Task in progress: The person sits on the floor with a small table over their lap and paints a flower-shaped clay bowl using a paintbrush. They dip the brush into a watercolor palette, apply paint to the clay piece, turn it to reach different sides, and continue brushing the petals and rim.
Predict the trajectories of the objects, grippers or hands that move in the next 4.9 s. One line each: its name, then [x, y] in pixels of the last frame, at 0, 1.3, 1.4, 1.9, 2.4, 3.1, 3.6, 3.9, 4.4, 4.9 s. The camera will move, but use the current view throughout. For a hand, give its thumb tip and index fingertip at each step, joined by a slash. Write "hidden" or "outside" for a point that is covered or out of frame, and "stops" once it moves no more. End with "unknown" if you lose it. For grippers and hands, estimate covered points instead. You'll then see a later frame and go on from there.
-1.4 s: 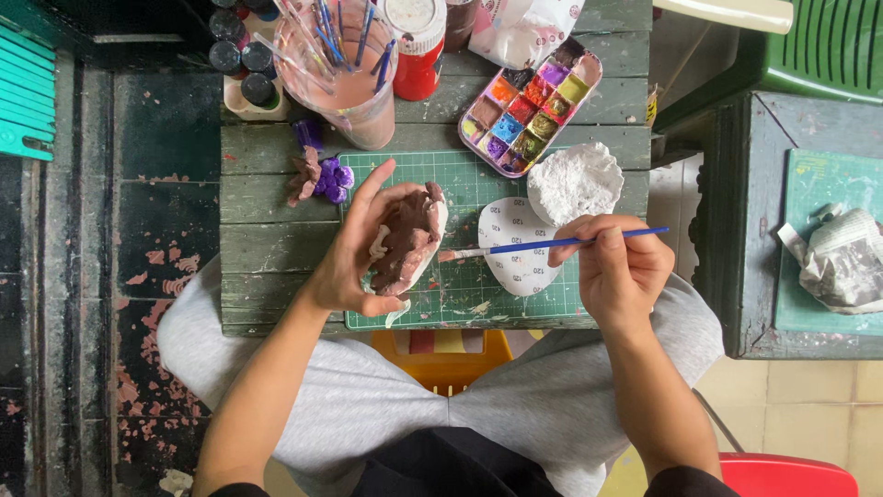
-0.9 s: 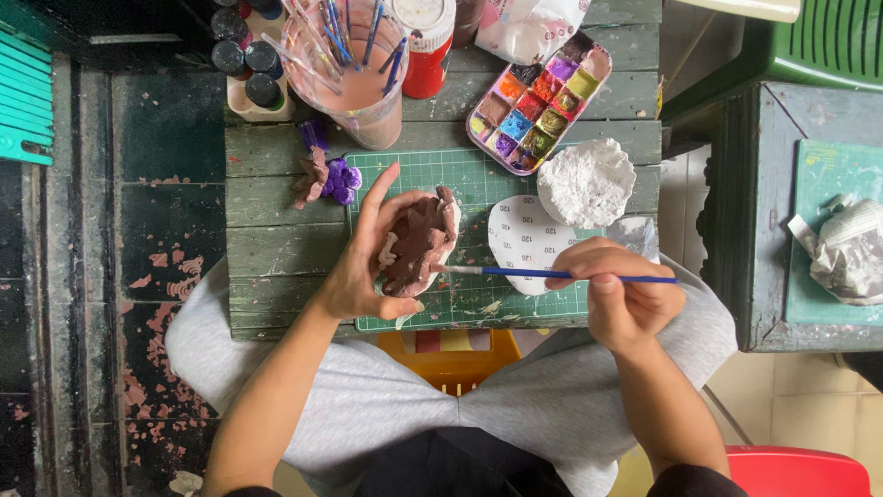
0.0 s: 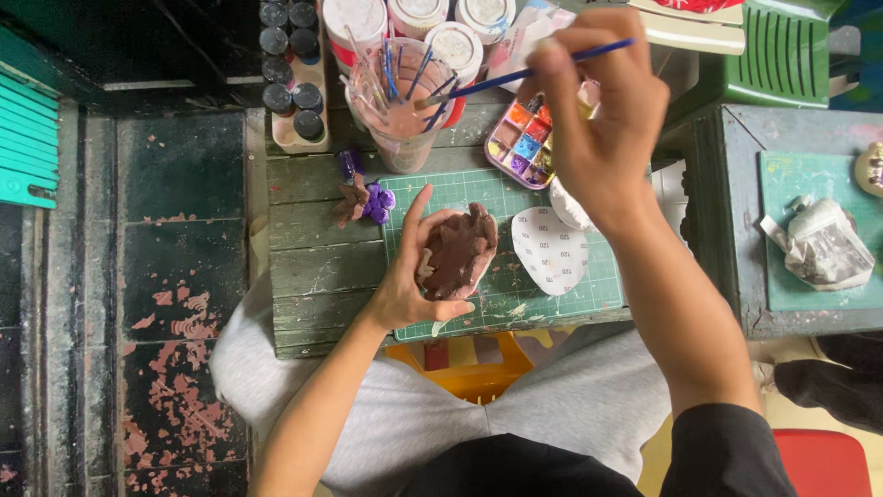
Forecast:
blue-handled paintbrush: [524, 73] [535, 157] [540, 147] [535, 144] [527, 142] [611, 251] [579, 264] [566, 274] [566, 260] [561, 253]
left hand: [463, 310]/[426, 189] [460, 314]/[421, 189] [460, 314]/[420, 188] [465, 314]/[422, 189] [464, 315]/[424, 186] [440, 316]/[403, 190] [436, 316]/[400, 191] [437, 312]/[400, 190] stops
right hand: [543, 60]/[549, 62] [531, 160]/[538, 151] [534, 149]/[541, 140] [529, 144]/[536, 137] [526, 141]/[532, 134] [674, 246]/[647, 244] [624, 260]/[605, 255] [613, 271]/[592, 266] [617, 251]/[600, 248] [594, 247]/[586, 245]

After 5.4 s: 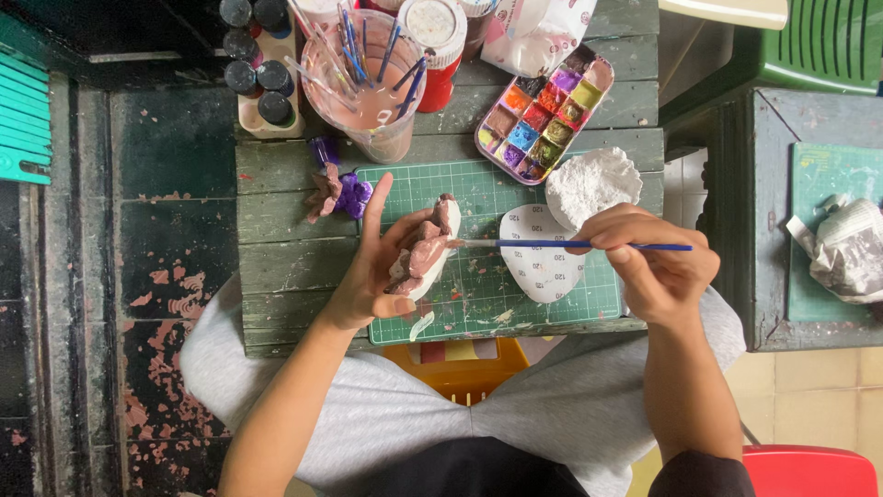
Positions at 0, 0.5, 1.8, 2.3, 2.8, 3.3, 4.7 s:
flower-shaped brown and white clay bowl: [426, 251] [426, 253] [424, 251] [424, 252] [421, 251] [419, 250] [432, 276]
blue-handled paintbrush: [568, 244] [573, 255] [557, 285] [575, 249] [563, 251] [561, 290] [582, 258]
left hand: [411, 305]/[387, 174] [415, 311]/[383, 175] [415, 309]/[376, 174] [419, 311]/[378, 174] [410, 309]/[375, 174] [408, 305]/[373, 174] [430, 350]/[386, 188]
right hand: [605, 245]/[599, 242] [616, 251]/[608, 247] [593, 281]/[589, 276] [612, 249]/[601, 242] [603, 251]/[595, 245] [589, 293]/[587, 288] [630, 246]/[614, 249]

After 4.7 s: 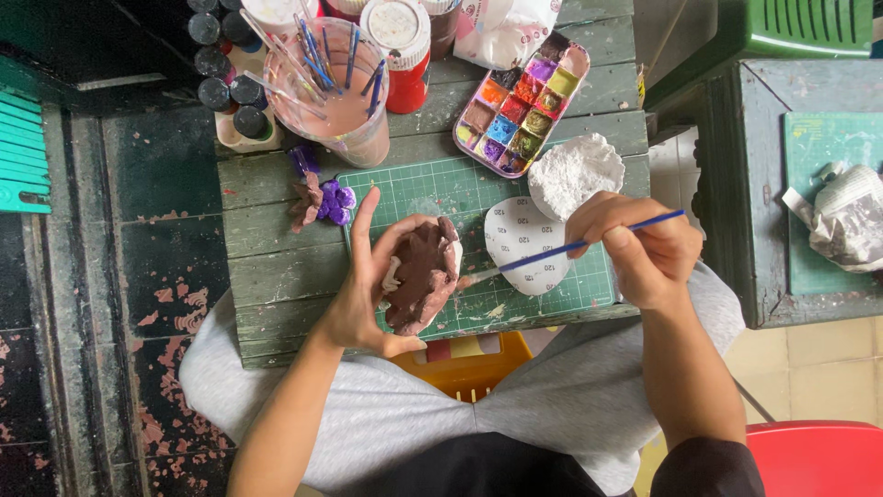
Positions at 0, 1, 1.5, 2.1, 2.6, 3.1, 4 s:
flower-shaped brown and white clay bowl: [422, 276] [444, 266] stops
blue-handled paintbrush: [570, 247] [385, 44] [626, 25] [527, 84] [516, 98] [513, 85] [532, 58]
left hand: [426, 350]/[372, 193] [453, 333]/[399, 185] [446, 335]/[394, 185] stops
right hand: [616, 232]/[601, 237] [394, 9]/[413, 28] outside/[646, 10] [521, 74]/[529, 75] [511, 86]/[523, 84] [497, 74]/[523, 81] [531, 20]/[534, 36]

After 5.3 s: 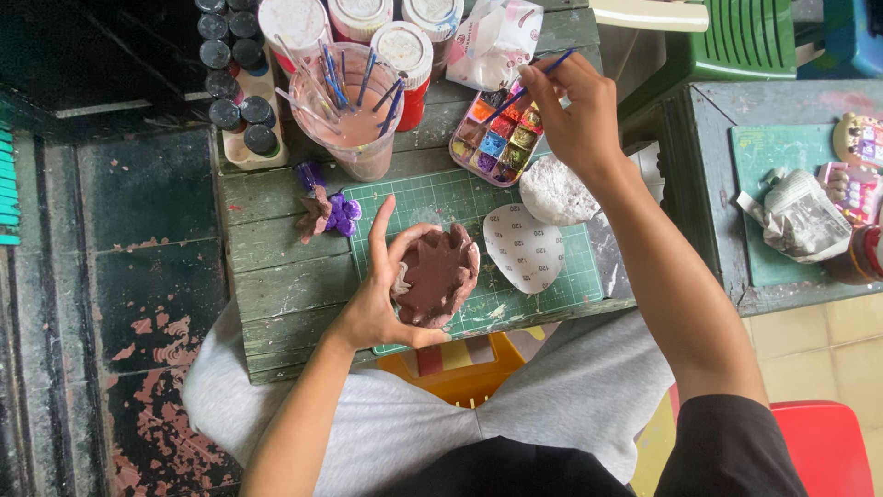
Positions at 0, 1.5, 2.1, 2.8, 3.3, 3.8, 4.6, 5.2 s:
flower-shaped brown and white clay bowl: [436, 277] [437, 275] [435, 275] [410, 279] [409, 283] [408, 281] [410, 284] [419, 296]
blue-handled paintbrush: [523, 91] [513, 121] [512, 115] [589, 225] [547, 297] [540, 282] [554, 248] [537, 231]
left hand: [442, 339]/[388, 199] [442, 338]/[388, 198] [441, 339]/[387, 197] [388, 343]/[372, 196] [382, 345]/[375, 201] [383, 343]/[375, 198] [390, 348]/[376, 197] [397, 363]/[387, 204]
right hand: [525, 62]/[525, 65] [513, 117]/[521, 113] [511, 108]/[521, 105] [654, 212]/[627, 211] [597, 297]/[580, 290] [593, 279]/[578, 277] [614, 234]/[585, 235] [585, 202]/[559, 210]

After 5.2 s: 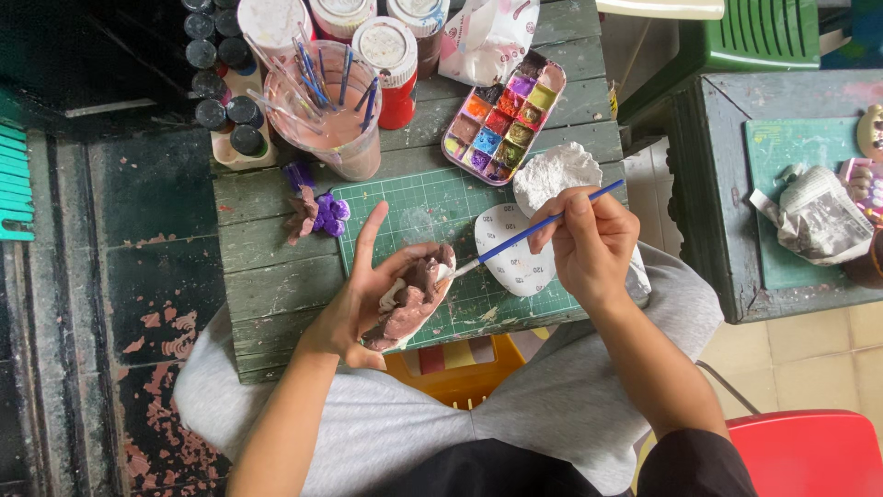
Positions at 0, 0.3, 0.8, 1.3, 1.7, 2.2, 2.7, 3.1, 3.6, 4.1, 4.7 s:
flower-shaped brown and white clay bowl: [410, 297] [407, 298] [410, 303] [406, 302] [403, 301] [399, 301] [396, 298] [389, 290] [383, 290] [424, 284] [415, 308]
blue-handled paintbrush: [533, 231] [551, 226] [544, 236] [537, 218] [542, 239] [542, 227] [546, 249] [540, 284] [542, 245] [508, 154] [504, 154]
left hand: [383, 365]/[381, 203] [378, 367]/[380, 203] [383, 369]/[379, 203] [379, 371]/[373, 202] [376, 368]/[372, 206] [367, 363]/[373, 203] [363, 360]/[370, 201] [349, 352]/[362, 196] [345, 350]/[358, 198] [434, 347]/[369, 207] [376, 362]/[393, 223]
right hand: [582, 201]/[556, 210] [610, 197]/[583, 202] [597, 205]/[572, 213] [586, 193]/[562, 204] [595, 203]/[570, 213] [594, 212]/[569, 217] [609, 231]/[580, 235] [594, 294]/[571, 280] [593, 243]/[578, 240] [519, 171]/[515, 157] [515, 171]/[514, 160]

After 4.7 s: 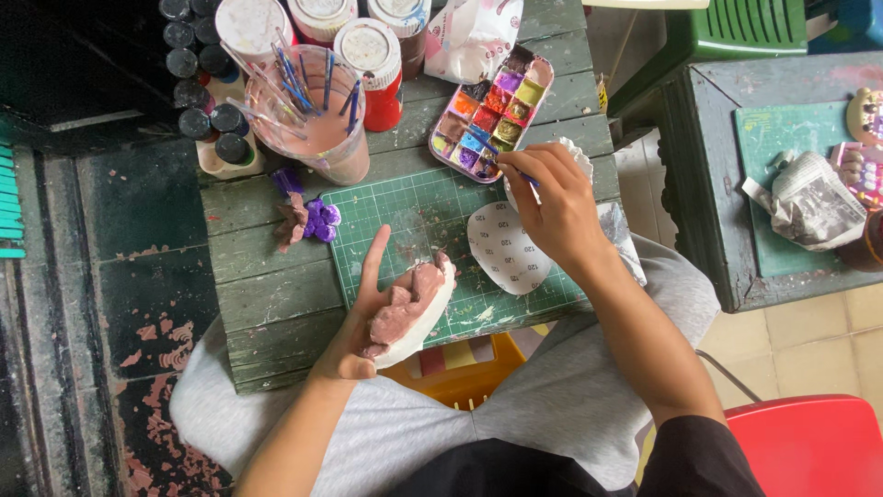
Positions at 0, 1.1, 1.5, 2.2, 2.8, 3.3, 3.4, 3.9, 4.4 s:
flower-shaped brown and white clay bowl: [410, 311] [396, 315] [395, 316] [390, 314] [389, 312] [396, 315] [396, 314] [400, 311] [399, 301]
blue-handled paintbrush: [494, 152] [531, 234] [539, 237] [540, 271] [538, 274] [543, 283] [546, 269] [546, 254] [536, 312]
left hand: [372, 367]/[385, 226] [344, 366]/[400, 236] [342, 368]/[400, 236] [348, 369]/[384, 232] [350, 369]/[381, 228] [357, 376]/[381, 229] [357, 375]/[381, 228] [378, 379]/[361, 224] [395, 370]/[345, 218]
right hand: [505, 169]/[504, 158] [582, 214]/[558, 220] [597, 222]/[573, 225] [586, 274]/[569, 273] [584, 271]/[567, 272] [579, 278]/[563, 277] [587, 267]/[568, 265] [595, 253]/[575, 253] [578, 307]/[561, 301]

